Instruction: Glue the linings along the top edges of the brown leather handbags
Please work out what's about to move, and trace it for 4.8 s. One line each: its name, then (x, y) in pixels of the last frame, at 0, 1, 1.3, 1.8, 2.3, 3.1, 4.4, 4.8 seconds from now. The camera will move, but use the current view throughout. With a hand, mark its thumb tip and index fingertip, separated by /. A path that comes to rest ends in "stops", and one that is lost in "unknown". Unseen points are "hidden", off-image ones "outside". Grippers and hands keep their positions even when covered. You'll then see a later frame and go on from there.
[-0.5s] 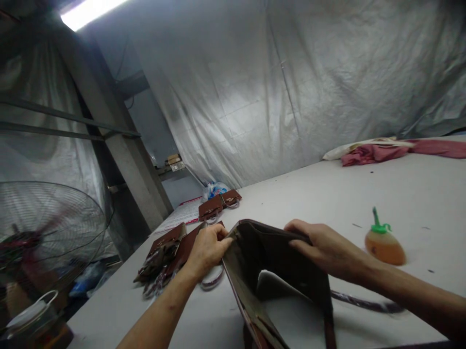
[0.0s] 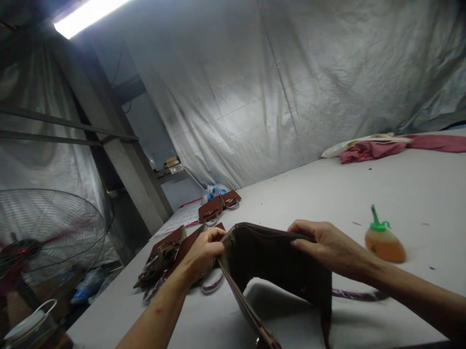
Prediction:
brown leather handbag: (275, 274) (273, 281) (273, 282) (270, 280) (265, 279) (274, 281) (276, 287) (275, 288)
left hand: (226, 252)/(230, 245) (231, 231)/(230, 225) (246, 239)/(250, 239) (241, 235)/(240, 239) (240, 234)/(239, 239) (232, 250)/(232, 241) (235, 248)/(236, 246) (235, 247)/(236, 244)
right hand: (294, 241)/(291, 245) (294, 247)/(290, 252) (296, 247)/(291, 251) (288, 233)/(288, 240) (263, 232)/(262, 231) (257, 228)/(255, 231) (240, 231)/(239, 235) (237, 232)/(241, 234)

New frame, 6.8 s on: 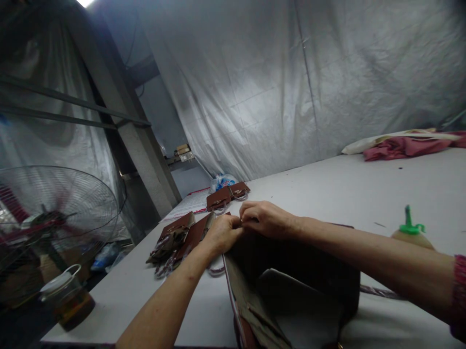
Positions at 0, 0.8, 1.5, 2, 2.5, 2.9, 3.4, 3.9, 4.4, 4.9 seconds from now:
brown leather handbag: (285, 274) (287, 274) (280, 275) (261, 275) (264, 272) (311, 259) (278, 204) (252, 159) (207, 201) (207, 201)
left hand: (248, 230)/(247, 235) (248, 225)/(246, 231) (247, 222)/(241, 232) (240, 217)/(242, 220) (249, 212)/(256, 208) (243, 216)/(246, 220) (241, 255)/(247, 261) (245, 257)/(252, 266) (256, 268)/(258, 270) (247, 263)/(251, 265)
right hand: (246, 218)/(246, 225) (256, 223)/(255, 228) (277, 223)/(282, 228) (308, 259)/(296, 242) outside/(284, 278) (372, 291)/(355, 258) unknown

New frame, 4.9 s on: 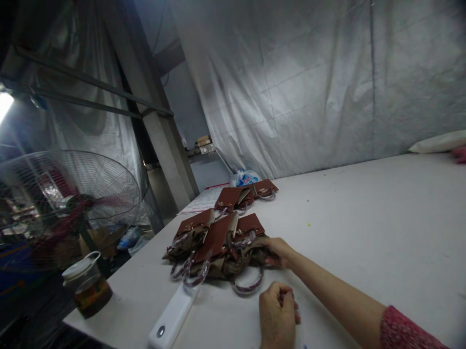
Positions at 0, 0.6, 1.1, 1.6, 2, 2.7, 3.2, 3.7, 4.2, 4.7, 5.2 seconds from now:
brown leather handbag: (250, 238) (259, 223) outside (403, 335) outside outside hidden hidden outside outside outside
left hand: (289, 290)/(294, 293) (275, 285)/(282, 284) (279, 295)/(277, 283) (333, 304)/(292, 274) (355, 298)/(324, 276) outside (309, 343)/(313, 322) (300, 314)/(293, 288) (304, 314)/(298, 292) (308, 317)/(307, 304) (292, 296)/(292, 312)
right hand: (259, 241)/(259, 245) (271, 218)/(272, 224) (404, 289)/(395, 299) outside outside (339, 269)/(331, 259) unknown

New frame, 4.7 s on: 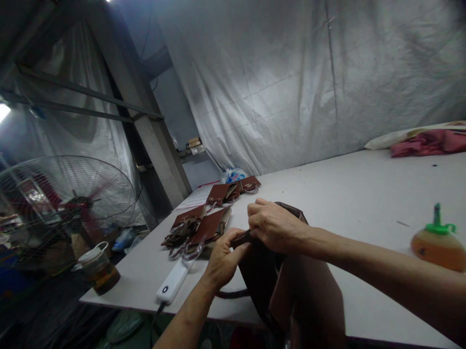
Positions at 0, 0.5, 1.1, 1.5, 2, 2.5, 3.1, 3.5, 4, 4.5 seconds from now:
brown leather handbag: (290, 276) (285, 273) (287, 275) (285, 273) (286, 275) (283, 271) (280, 272) (279, 272) (297, 274) (299, 275)
left hand: (250, 245)/(252, 241) (243, 237)/(243, 246) (245, 239)/(246, 248) (249, 236)/(247, 244) (266, 224)/(264, 231) (264, 224)/(260, 232) (261, 228)/(256, 234) (262, 220)/(261, 225) (248, 219)/(248, 225) (249, 222)/(250, 227)
right hand: (253, 231)/(259, 238) (276, 224)/(278, 228) (272, 216)/(271, 218) (271, 215)/(272, 219) (275, 217)/(276, 221) (284, 212)/(283, 217) (280, 213)/(277, 217) (277, 218)/(269, 212) (278, 213)/(270, 211) (275, 210)/(273, 215)

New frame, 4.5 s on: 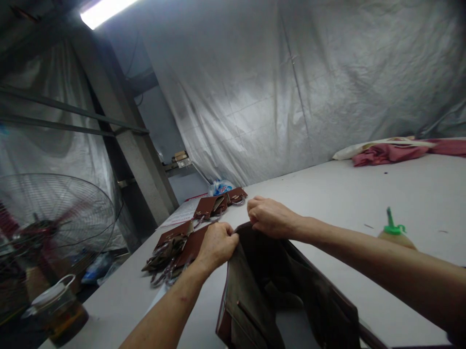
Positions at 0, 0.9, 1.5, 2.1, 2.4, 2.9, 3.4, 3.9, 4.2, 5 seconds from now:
brown leather handbag: (282, 291) (285, 293) (268, 277) (266, 278) (266, 277) (264, 277) (265, 282) (268, 276) (267, 278) (266, 281)
left hand: (233, 238)/(234, 243) (238, 235)/(238, 237) (214, 242)/(215, 245) (242, 236)/(252, 227) (248, 235)/(252, 232) (243, 228)/(241, 232) (240, 228)/(238, 228) (218, 236)/(226, 236) (222, 240)/(226, 240) (226, 252)/(224, 238)
right hand: (257, 225)/(256, 229) (259, 226)/(255, 229) (259, 214)/(259, 211) (279, 233)/(273, 231) (279, 231)/(273, 229) (276, 228)/(270, 229) (251, 226)/(257, 229) (249, 228)/(248, 228) (249, 230)/(248, 230) (235, 233)/(235, 240)

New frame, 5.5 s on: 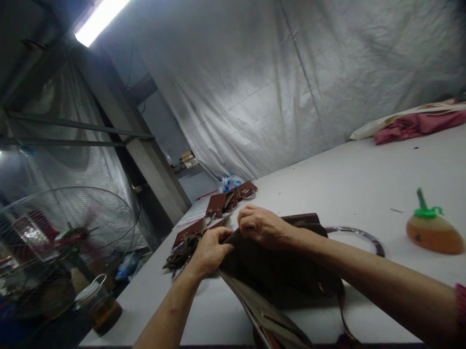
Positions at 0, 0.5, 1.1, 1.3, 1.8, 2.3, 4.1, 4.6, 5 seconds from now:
brown leather handbag: (280, 276) (280, 276) (278, 277) (278, 276) (276, 276) (273, 276) (293, 245) (295, 263) (269, 258)
left hand: (233, 251)/(241, 239) (238, 239)/(237, 241) (236, 237)/(234, 243) (235, 239)/(232, 243) (240, 236)/(240, 241) (243, 238)/(238, 244) (203, 208)/(205, 209) (249, 253)/(251, 243) (221, 240)/(222, 233)
right hand: (245, 231)/(246, 239) (242, 227)/(244, 230) (251, 228)/(247, 229) (249, 228)/(249, 230) (251, 212)/(252, 219) (252, 230)/(250, 233) unknown

